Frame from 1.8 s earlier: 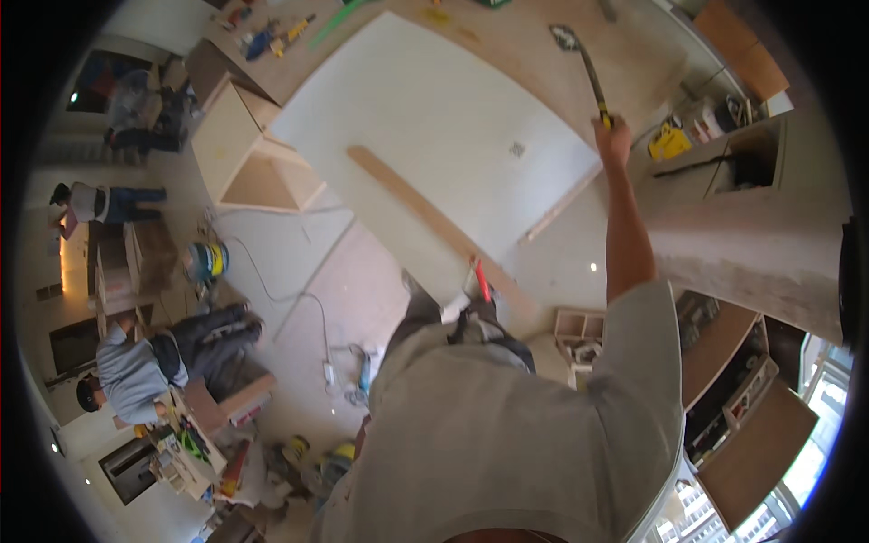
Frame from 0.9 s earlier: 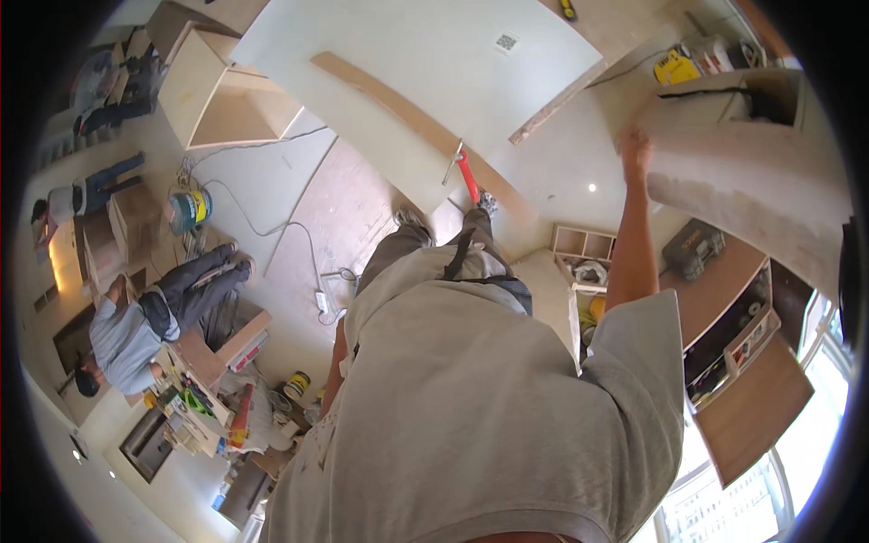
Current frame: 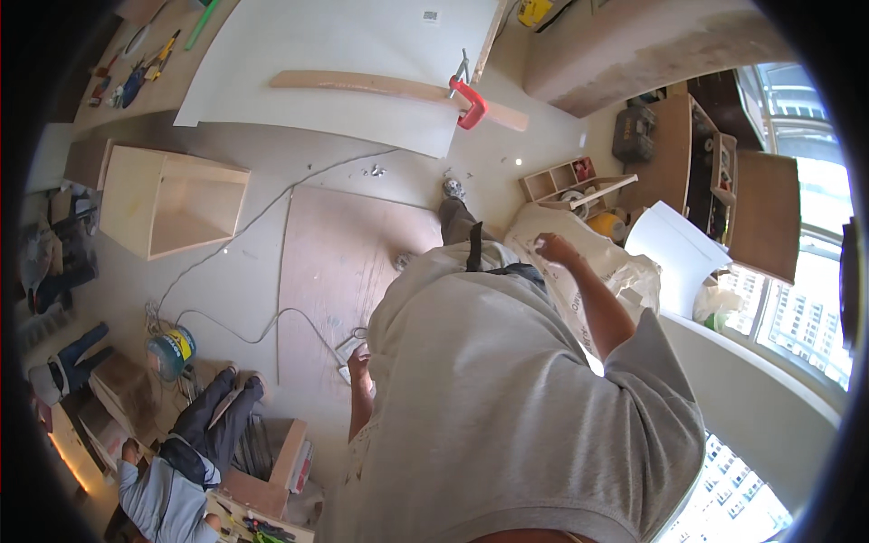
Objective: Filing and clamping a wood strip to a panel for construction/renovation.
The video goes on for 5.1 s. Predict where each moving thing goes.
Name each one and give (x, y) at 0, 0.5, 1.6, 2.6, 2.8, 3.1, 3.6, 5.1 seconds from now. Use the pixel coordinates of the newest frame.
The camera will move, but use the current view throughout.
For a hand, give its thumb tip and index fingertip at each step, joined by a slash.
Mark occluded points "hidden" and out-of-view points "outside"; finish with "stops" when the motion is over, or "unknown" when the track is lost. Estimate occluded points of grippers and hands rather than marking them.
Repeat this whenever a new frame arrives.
left hand: (373, 351)/(366, 339) (378, 320)/(369, 310) (376, 311)/(370, 303) (389, 350)/(384, 341) (368, 312)/(362, 303) (426, 174)/(406, 151) (485, 105)/(456, 82) (461, 95)/(451, 83)
right hand: (536, 251)/(534, 244) (542, 247)/(542, 240) (540, 226)/(540, 225) (453, 69)/(457, 68) (447, 77)/(452, 75) (453, 90)/(451, 87) (452, 93)/(450, 86) (460, 124)/(454, 107)

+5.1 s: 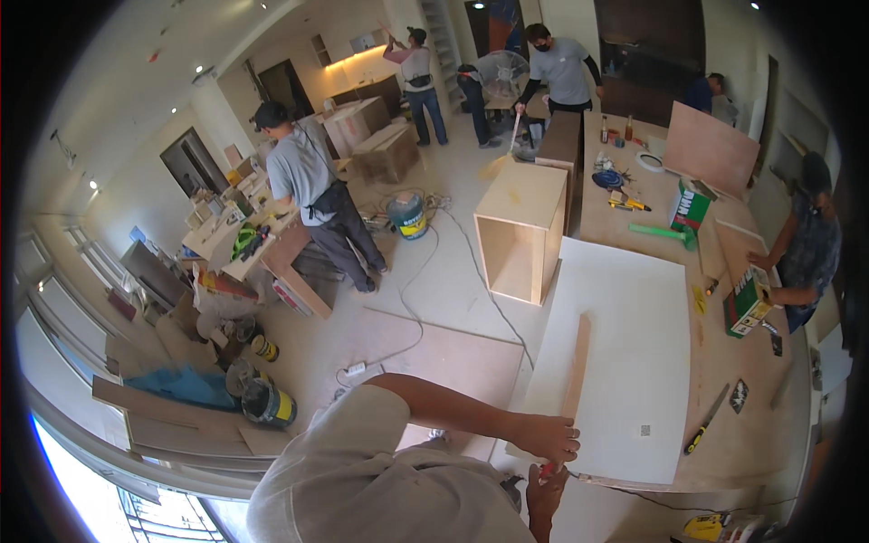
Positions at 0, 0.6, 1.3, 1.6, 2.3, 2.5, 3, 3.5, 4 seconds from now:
left hand: (554, 462)/(565, 454) (557, 459)/(562, 453) (565, 462)/(576, 454) (553, 453)/(572, 454) (553, 459)/(564, 454) (569, 468)/(580, 453) (554, 449)/(559, 432) (569, 465)/(564, 458) (568, 458)/(573, 446)

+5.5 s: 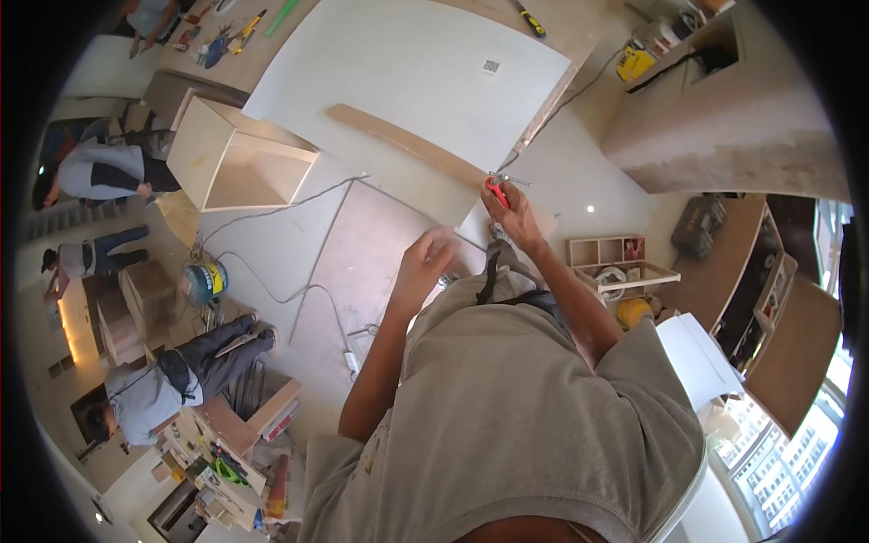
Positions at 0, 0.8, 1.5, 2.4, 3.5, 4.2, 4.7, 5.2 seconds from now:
red C-clamp: (498, 193) (581, 156) (571, 4) (562, 12) stops
long wood strip: (437, 156) (437, 156) (437, 156) (424, 158) (575, 2) stops
white laminate sheet: (407, 95) (407, 95) (407, 95) (407, 95) (407, 95) (398, 67) stops
left hand: (448, 241)/(451, 231) (414, 271)/(418, 263) (493, 276)/(485, 267) (459, 256)/(464, 247) (413, 296)/(429, 285) (449, 227)/(460, 221) (442, 223)/(449, 218) (442, 229)/(451, 224)
right hand: (487, 195)/(490, 193) (566, 151)/(567, 159) (570, 17)/(565, 8) (519, 242)/(523, 204) (605, 65)/(615, 60) (592, 57)/(601, 49) (566, 60)/(565, 50) (545, 76)/(548, 58)

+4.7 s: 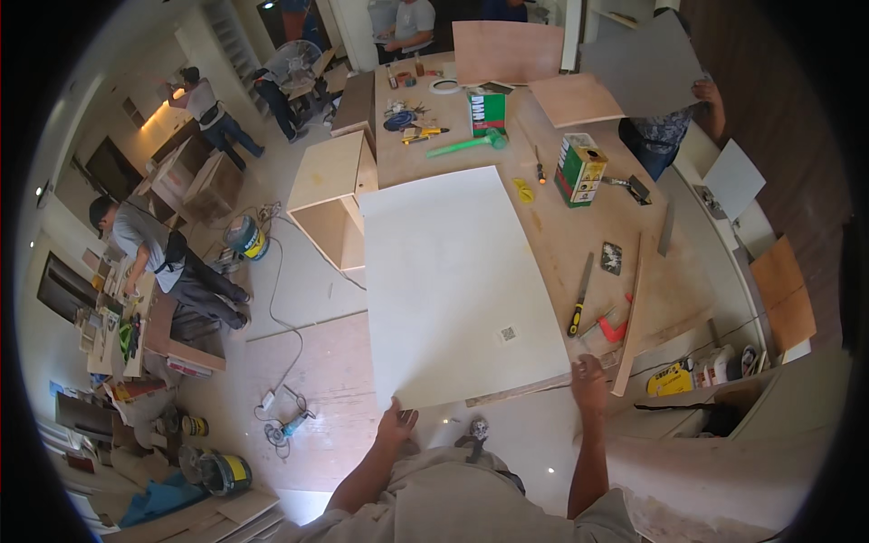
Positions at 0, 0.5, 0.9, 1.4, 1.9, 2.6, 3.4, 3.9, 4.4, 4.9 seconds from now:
white laminate sheet: (459, 282) (455, 285) (452, 286) (452, 286) (447, 294) (477, 294) (473, 290) (482, 289) (466, 292) (455, 292)
left hand: (392, 398)/(402, 399) (388, 401)/(399, 403) (389, 402)/(398, 404) (395, 401)/(398, 404) (385, 402)/(388, 404) (358, 428)/(366, 421) (362, 439)/(371, 438) (360, 446)/(366, 444) (344, 456)/(350, 456) (342, 444)/(346, 442)
right hand: (574, 367)/(582, 358) (555, 365)/(571, 353) (556, 357)/(571, 349) (560, 356)/(573, 351) (560, 381)/(574, 377) (530, 409)/(552, 399) (509, 407)/(500, 422) (506, 405)/(496, 416) (488, 401)/(483, 409) (477, 398)/(473, 408)

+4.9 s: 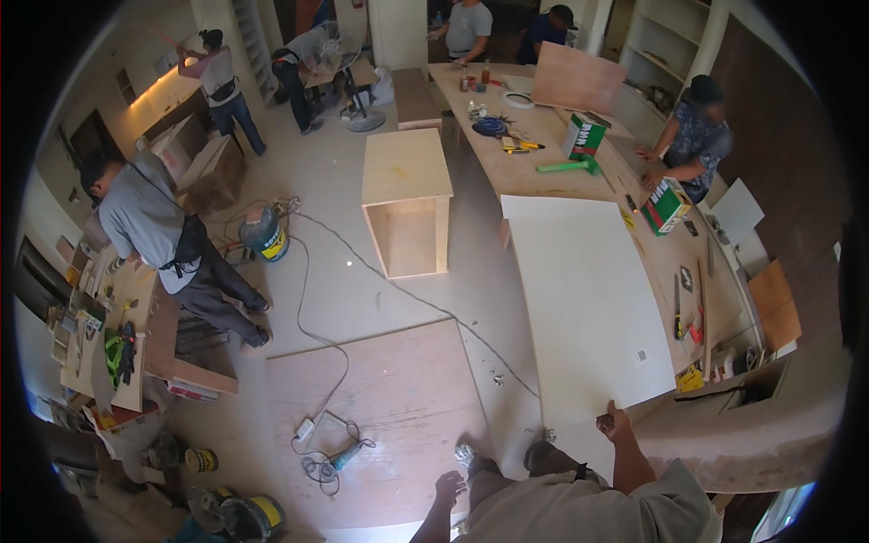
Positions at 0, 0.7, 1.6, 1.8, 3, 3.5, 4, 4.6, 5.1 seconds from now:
left hand: (458, 473)/(457, 470) (446, 473)/(445, 470) (501, 430)/(497, 423) (527, 422)/(519, 414) (536, 419)/(525, 418) (531, 418)/(520, 414) (516, 413)/(508, 410) (502, 412)/(497, 409) (500, 416)/(495, 413)
right hand: (611, 399)/(605, 408) (619, 397)/(616, 404) (626, 397)/(627, 404) (624, 397)/(624, 404) (648, 388)/(647, 389) (646, 397)/(644, 400) (639, 414)/(638, 412) (635, 419)/(632, 422) (628, 426)/(625, 428)

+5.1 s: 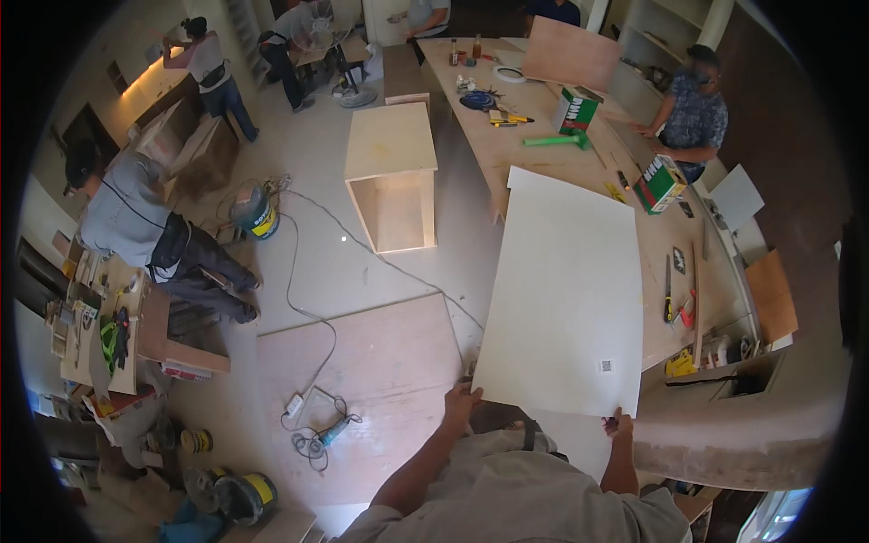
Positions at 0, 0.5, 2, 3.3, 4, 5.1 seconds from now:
white laminate sheet: (566, 292) (555, 285) (518, 282) (526, 294) (556, 275) (563, 272)
left hand: (481, 387)/(477, 384) (450, 371)/(450, 367) (376, 281)/(379, 289) (408, 262)/(404, 267) (460, 237)/(457, 242) (466, 321)/(465, 324)
right hand: (616, 403)/(614, 404) (588, 427)/(593, 421) (469, 425)/(471, 424) (476, 438)/(471, 437) (509, 405)/(506, 402) (513, 420)/(509, 422)

